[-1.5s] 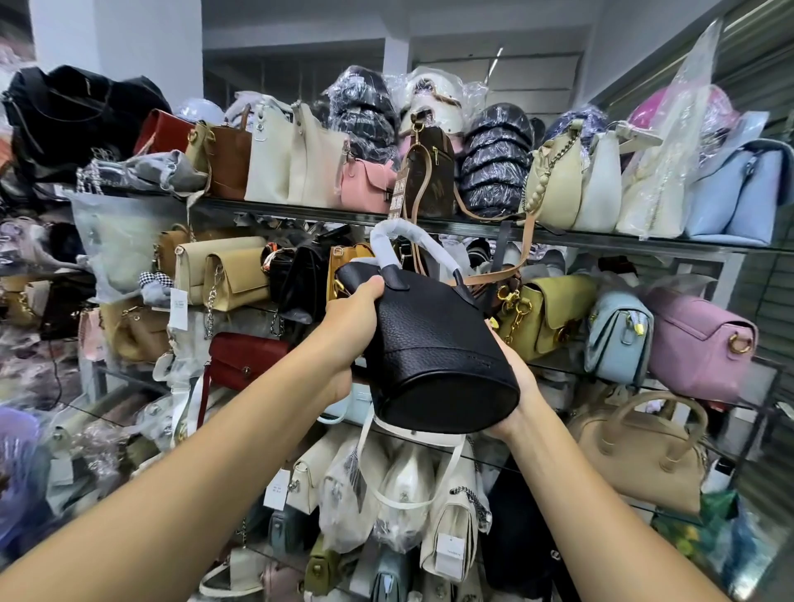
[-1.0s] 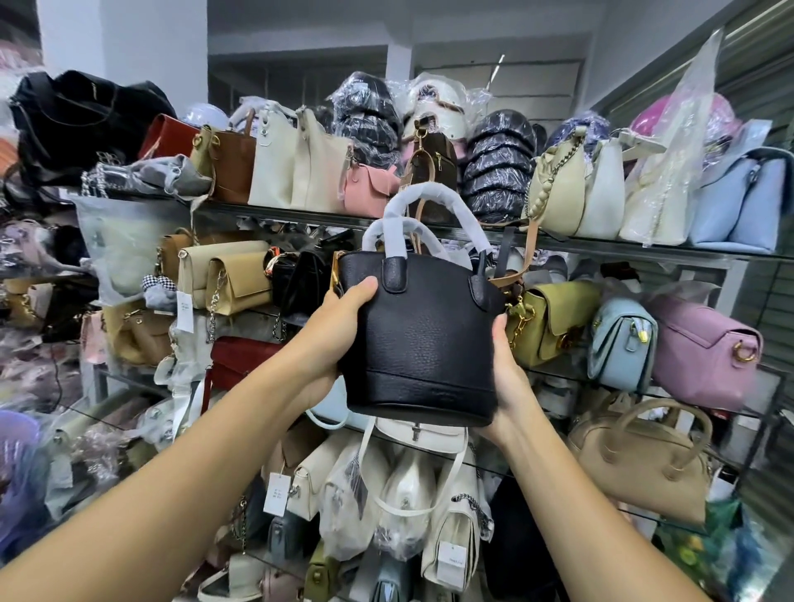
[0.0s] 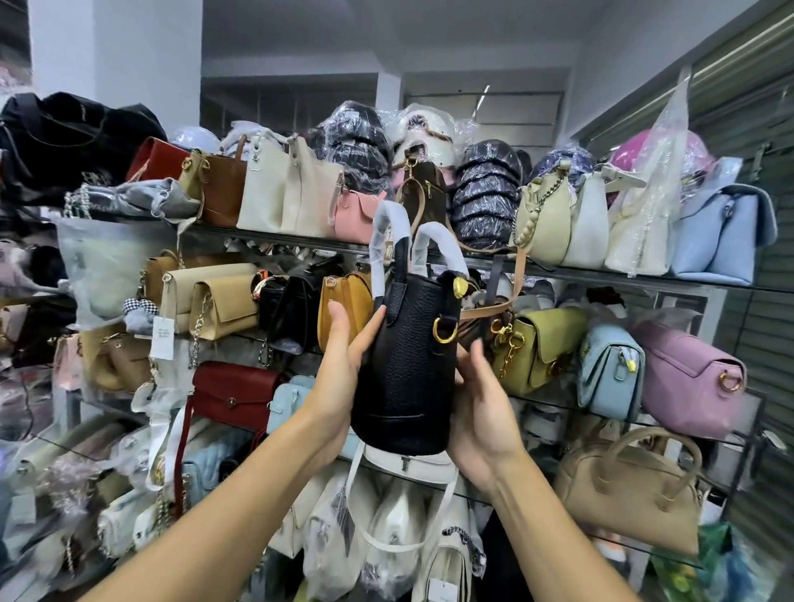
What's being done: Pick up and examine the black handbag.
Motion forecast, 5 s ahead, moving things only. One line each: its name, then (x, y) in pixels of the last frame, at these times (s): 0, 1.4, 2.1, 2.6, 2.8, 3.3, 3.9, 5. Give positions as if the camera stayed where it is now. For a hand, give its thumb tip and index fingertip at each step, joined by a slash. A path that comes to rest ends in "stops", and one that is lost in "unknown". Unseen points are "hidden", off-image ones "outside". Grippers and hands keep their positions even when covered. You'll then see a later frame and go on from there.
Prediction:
black leather handbag with white-wrapped handles: (407, 362) (379, 377) (376, 367) (385, 377) (384, 383) (406, 384) (414, 370) (422, 379)
left hand: (341, 303)/(396, 311) (318, 311)/(396, 336) (322, 309)/(395, 331) (350, 312)/(407, 348) (349, 318)/(406, 353) (374, 306)/(408, 364) (390, 313)/(403, 344) (413, 377)/(414, 354)
right hand: (469, 341)/(427, 333) (405, 367)/(409, 331) (407, 356)/(401, 321) (427, 339)/(409, 323) (427, 341)/(409, 327) (421, 363)/(403, 350) (442, 362)/(424, 343) (500, 349)/(430, 356)

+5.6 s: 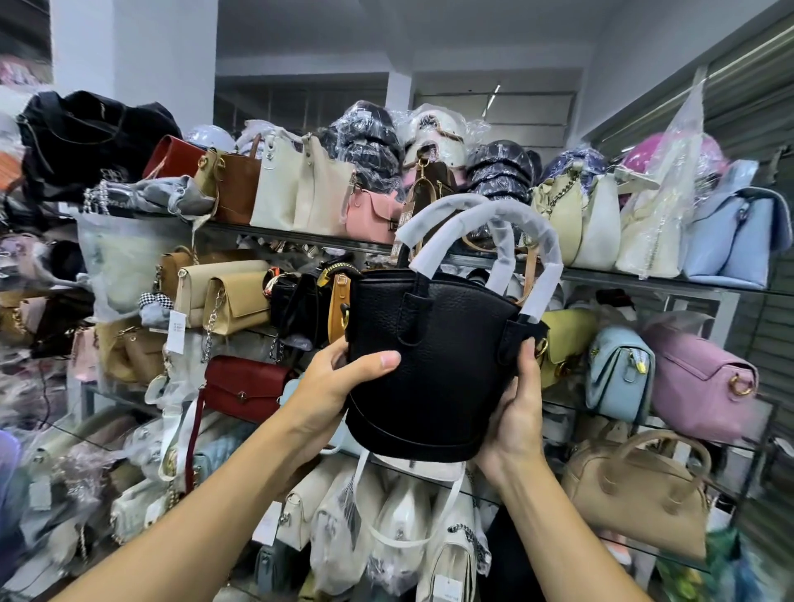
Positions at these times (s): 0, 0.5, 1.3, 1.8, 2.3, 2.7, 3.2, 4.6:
black leather handbag with white-wrapped handles: (431, 365) (421, 357) (395, 351) (397, 347) (424, 343) (438, 346) (449, 352) (451, 349)
left hand: (393, 363)/(395, 343) (356, 350)/(374, 333) (332, 342)/(374, 338) (354, 337)/(391, 351) (361, 320)/(393, 334) (368, 310)/(391, 321) (393, 301)/(412, 309) (428, 301)/(424, 297)
right hand: (522, 342)/(467, 327) (479, 342)/(468, 329) (437, 327)/(432, 313) (433, 323)/(436, 306) (492, 292)/(460, 314) (521, 308)/(486, 318) (519, 334)/(481, 335) (502, 321)/(497, 313)

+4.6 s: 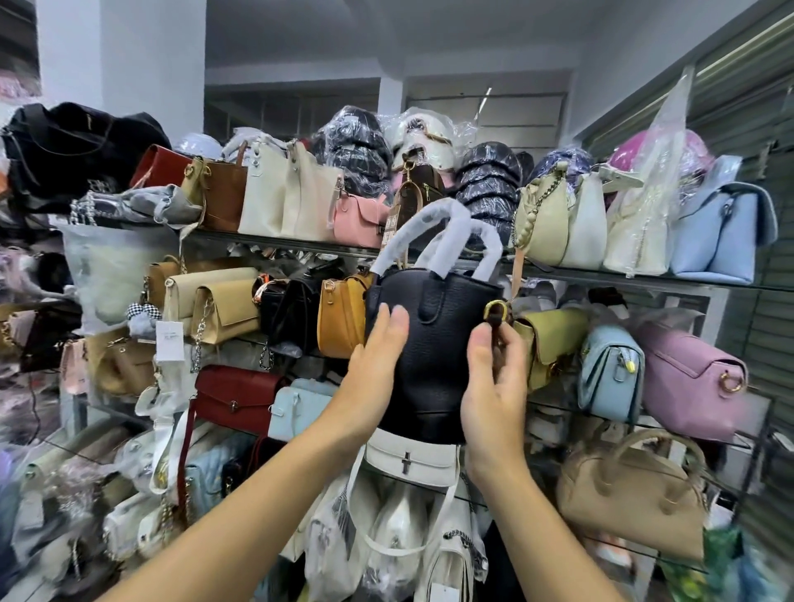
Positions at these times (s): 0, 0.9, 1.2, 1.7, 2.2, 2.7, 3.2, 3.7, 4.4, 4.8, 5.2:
black leather handbag with white-wrapped handles: (432, 354) (421, 364) (429, 364) (408, 361) (386, 357) (383, 352) (390, 352) (415, 342) (411, 338) (401, 324) (411, 328)
left hand: (405, 305)/(406, 302) (341, 302)/(409, 303) (347, 300)/(412, 299) (332, 302)/(416, 310) (345, 309)/(413, 323) (350, 304)/(407, 330) (355, 302)/(404, 331) (383, 293)/(426, 318) (405, 278)/(396, 297) (368, 283)/(379, 294) (342, 265)/(393, 285)
right hand: (481, 325)/(477, 316) (449, 335)/(423, 332) (451, 346)/(427, 351) (433, 330)/(438, 299) (410, 333)/(437, 301) (410, 320)/(433, 313) (406, 316)/(401, 335) (430, 325)/(393, 344) (426, 310)/(470, 306) (470, 288)/(463, 297) (487, 280)/(433, 291)

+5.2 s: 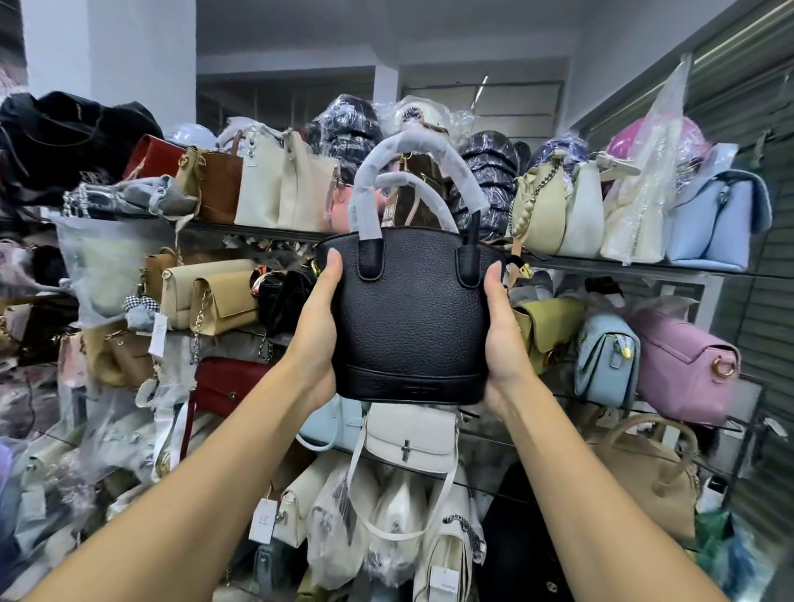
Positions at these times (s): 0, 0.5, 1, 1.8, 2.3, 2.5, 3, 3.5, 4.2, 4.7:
black leather handbag with white-wrapped handles: (411, 315) (423, 309) (427, 322) (417, 351) (423, 366) (426, 370) (422, 366) (398, 353) (377, 329) (399, 333)
left hand: (342, 254)/(393, 273) (339, 238)/(402, 254) (331, 246)/(391, 251) (359, 311)/(390, 333) (375, 302)/(390, 339) (388, 305)/(368, 333) (380, 305)/(369, 325) (342, 308)/(367, 326) (344, 327)/(378, 339) (354, 340)/(383, 354)
right hand: (486, 268)/(433, 279) (504, 262)/(449, 265) (516, 282)/(455, 269) (451, 320)/(428, 335) (458, 349)/(433, 357) (463, 354)/(439, 361) (464, 347)/(456, 357) (454, 316)/(427, 327) (443, 277)/(424, 313) (440, 314)/(411, 342)

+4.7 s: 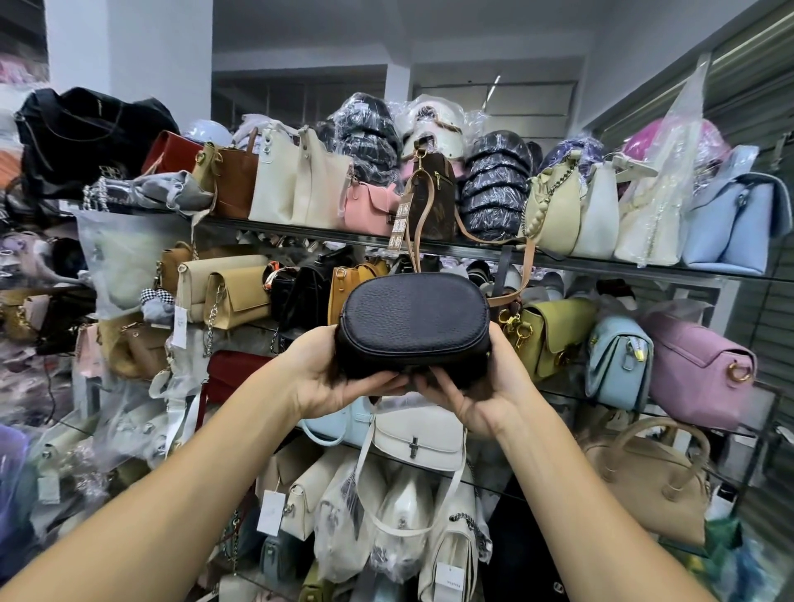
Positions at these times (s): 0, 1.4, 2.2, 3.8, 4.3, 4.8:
black leather handbag with white-wrapped handles: (413, 329) (411, 377) (412, 366) hidden (455, 358) (442, 379)
left hand: (369, 335)/(397, 350) (393, 404)/(395, 368) (389, 405)/(371, 354) unknown
right hand: (455, 312)/(425, 339) (436, 382)/(436, 352) (436, 408)/(439, 367) unknown

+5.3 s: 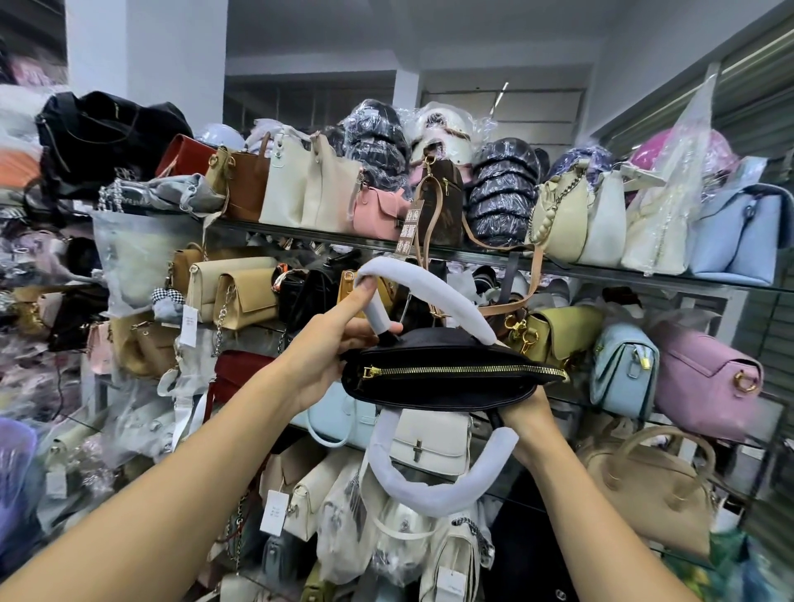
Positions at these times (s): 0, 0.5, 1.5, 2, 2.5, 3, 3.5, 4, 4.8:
black leather handbag with white-wrapped handles: (443, 370) (418, 361) (489, 478) (518, 497) (523, 482) (505, 515) (523, 447) (514, 447) (511, 445)
left hand: (374, 283)/(403, 334) (334, 273)/(378, 328) (469, 437)/(465, 413) (503, 437)/(488, 443) (501, 462)/(501, 434) (476, 482)/(491, 458) (495, 405)/(502, 397) (490, 426)/(495, 407) (489, 417)/(473, 400)
right hand: (488, 378)/(478, 356) (469, 376)/(455, 358) (529, 474)/(537, 470) (551, 461)/(558, 492) (546, 481)/(556, 475) (536, 517)/(540, 502) (547, 460)/(557, 449) (531, 444)/(562, 443) (529, 435)/(552, 433)

